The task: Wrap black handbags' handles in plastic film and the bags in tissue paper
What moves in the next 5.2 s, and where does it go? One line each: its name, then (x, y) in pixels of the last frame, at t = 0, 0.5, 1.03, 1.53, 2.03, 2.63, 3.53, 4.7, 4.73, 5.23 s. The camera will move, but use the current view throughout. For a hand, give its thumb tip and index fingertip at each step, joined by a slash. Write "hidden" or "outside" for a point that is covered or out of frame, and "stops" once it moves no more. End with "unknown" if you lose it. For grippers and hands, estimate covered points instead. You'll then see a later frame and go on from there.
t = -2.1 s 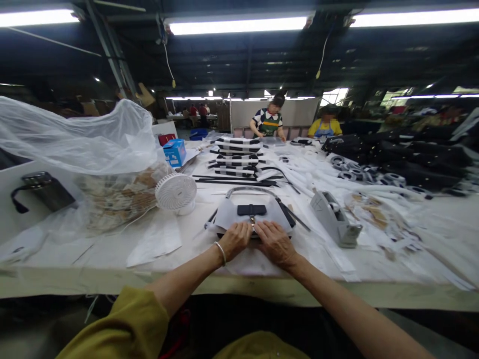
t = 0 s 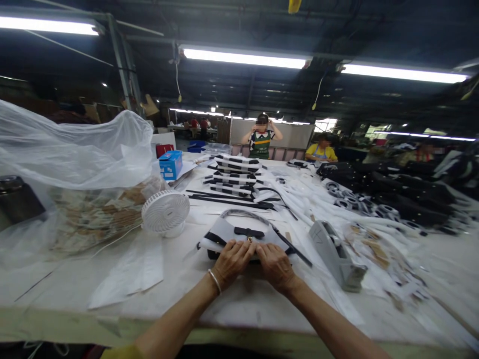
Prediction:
white rectangular foam pad: hidden hidden hidden outside outside (321, 246) (237, 241) (255, 252) (255, 252) (249, 232)
left hand: (249, 255)/(255, 245) (246, 262)/(254, 261) (246, 261)/(256, 256) (249, 262)/(262, 252) (249, 261)/(262, 252) (247, 262)/(253, 259) stops
right hand: (259, 253)/(255, 249) (256, 261)/(252, 255) outside outside outside (304, 219)/(297, 214) (228, 234)/(228, 235) (248, 246)/(248, 245) (249, 246)/(248, 245) (239, 225)/(240, 225)

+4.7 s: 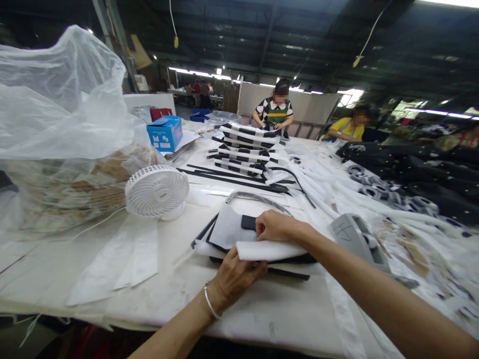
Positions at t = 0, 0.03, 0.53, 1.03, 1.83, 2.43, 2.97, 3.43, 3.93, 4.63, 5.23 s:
white rectangular foam pad: (269, 250) (270, 250) (262, 224) (258, 236) (256, 237) (258, 238) (256, 241) stops
left hand: (259, 265)/(267, 262) (259, 264)/(267, 262) (258, 262)/(265, 259) (258, 263)/(264, 259) (256, 261)/(264, 257) (257, 262)/(263, 258) (255, 260)/(265, 249) stops
right hand: (261, 241)/(260, 239) (261, 241)/(260, 239) (251, 215)/(251, 214) (244, 217)/(242, 216) (262, 232)/(258, 230) (261, 235)/(257, 235) (263, 238)/(258, 240) (267, 251)/(265, 254) (265, 259)/(262, 240) (273, 253)/(263, 243) (267, 252)/(268, 250)

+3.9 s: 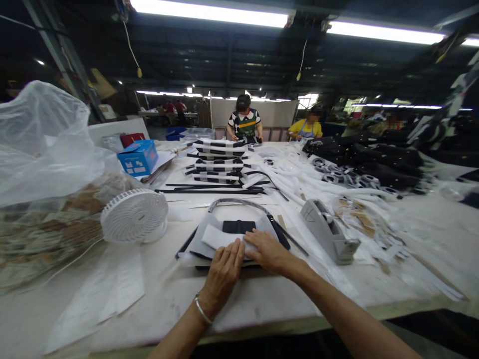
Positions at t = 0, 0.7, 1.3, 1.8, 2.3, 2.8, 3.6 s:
black handbag with tissue-covered flap: (237, 238) (237, 238) (238, 238) (236, 239) (227, 231) (213, 210) (214, 211)
white rectangular foam pad: (236, 242) (235, 242) (236, 242) (235, 244) (203, 230) hidden hidden
left hand: (236, 259)/(244, 244) (234, 259)/(245, 244) (236, 259)/(246, 246) (235, 259)/(244, 246) (214, 243)/(223, 224) (202, 232)/(198, 220) (203, 232)/(196, 221)
right hand: (245, 254)/(242, 240) (251, 248)/(243, 242) (245, 248)/(248, 246) (243, 272)/(243, 248) (317, 211)/(309, 209) (271, 205)/(269, 203) (279, 159)/(285, 159)

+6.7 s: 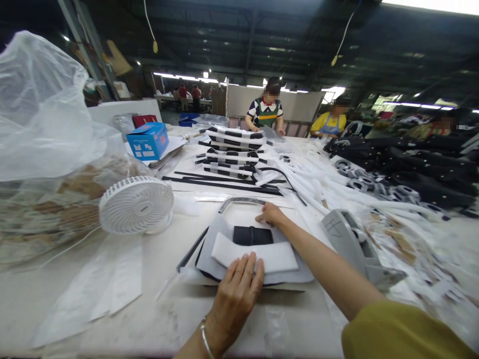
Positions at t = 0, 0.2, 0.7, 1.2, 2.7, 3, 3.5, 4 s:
long translucent wrapping strip: (275, 289) (272, 288) (263, 286) (265, 294) (271, 306) (268, 310) (270, 305) (275, 297)
left hand: (253, 282)/(262, 263) (254, 283)/(262, 263) (254, 281)/(262, 263) (254, 283)/(262, 265) (271, 284)/(287, 272) (277, 296)/(290, 285) (273, 291)/(285, 278) (276, 293)/(288, 282)
right hand: (254, 221)/(255, 209) (253, 221)/(256, 210) (258, 207)/(264, 207) (270, 238)/(268, 241) (279, 289)/(273, 288) (295, 318)/(287, 316) (268, 352)/(256, 342) (309, 352)/(300, 352)

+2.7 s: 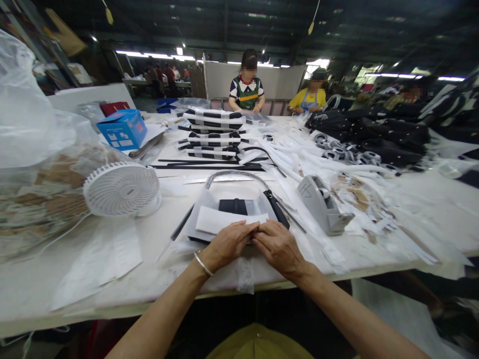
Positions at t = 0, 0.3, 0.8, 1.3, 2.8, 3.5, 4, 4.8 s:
long translucent wrapping strip: (249, 249) (247, 253) (250, 251) (254, 245) (255, 225) (255, 222) (256, 220) (257, 218)
left hand: (250, 236)/(262, 225) (255, 243)/(265, 234) (253, 241)/(261, 230) (254, 242)/(263, 233) (255, 248)/(254, 220) (249, 231)/(252, 218) (256, 242)/(265, 238) (258, 249)/(265, 233)
right hand: (255, 238)/(252, 239) (266, 253)/(260, 253) (249, 281)/(240, 276) (278, 274)/(271, 275) (263, 230)/(261, 235) (261, 226)/(263, 231) (259, 227)/(263, 228) (257, 223)/(263, 222)

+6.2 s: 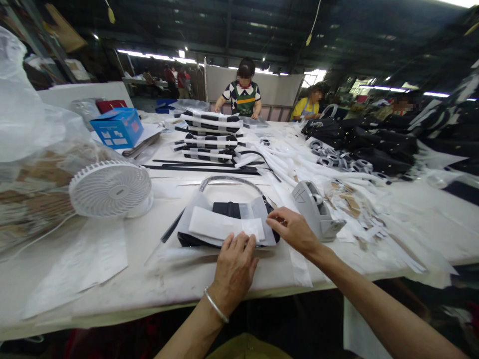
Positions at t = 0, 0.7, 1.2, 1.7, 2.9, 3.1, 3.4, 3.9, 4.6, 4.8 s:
small piece of clear tape: hidden hidden hidden hidden hidden (324, 207) (338, 209) (337, 230) (255, 236) (248, 231)
left hand: (253, 257)/(256, 237) (252, 257)/(256, 235) (252, 256)/(256, 238) (251, 255)/(257, 239) (246, 252)/(252, 235) stops
right hand: (267, 222)/(266, 222) (257, 206)/(259, 208) (257, 215)/(257, 212) (262, 245)/(261, 245) (324, 210)/(326, 216) (327, 203)/(328, 211) (344, 208)/(344, 212) (338, 233)/(341, 239) (260, 238)/(265, 239) (253, 234)/(258, 231)

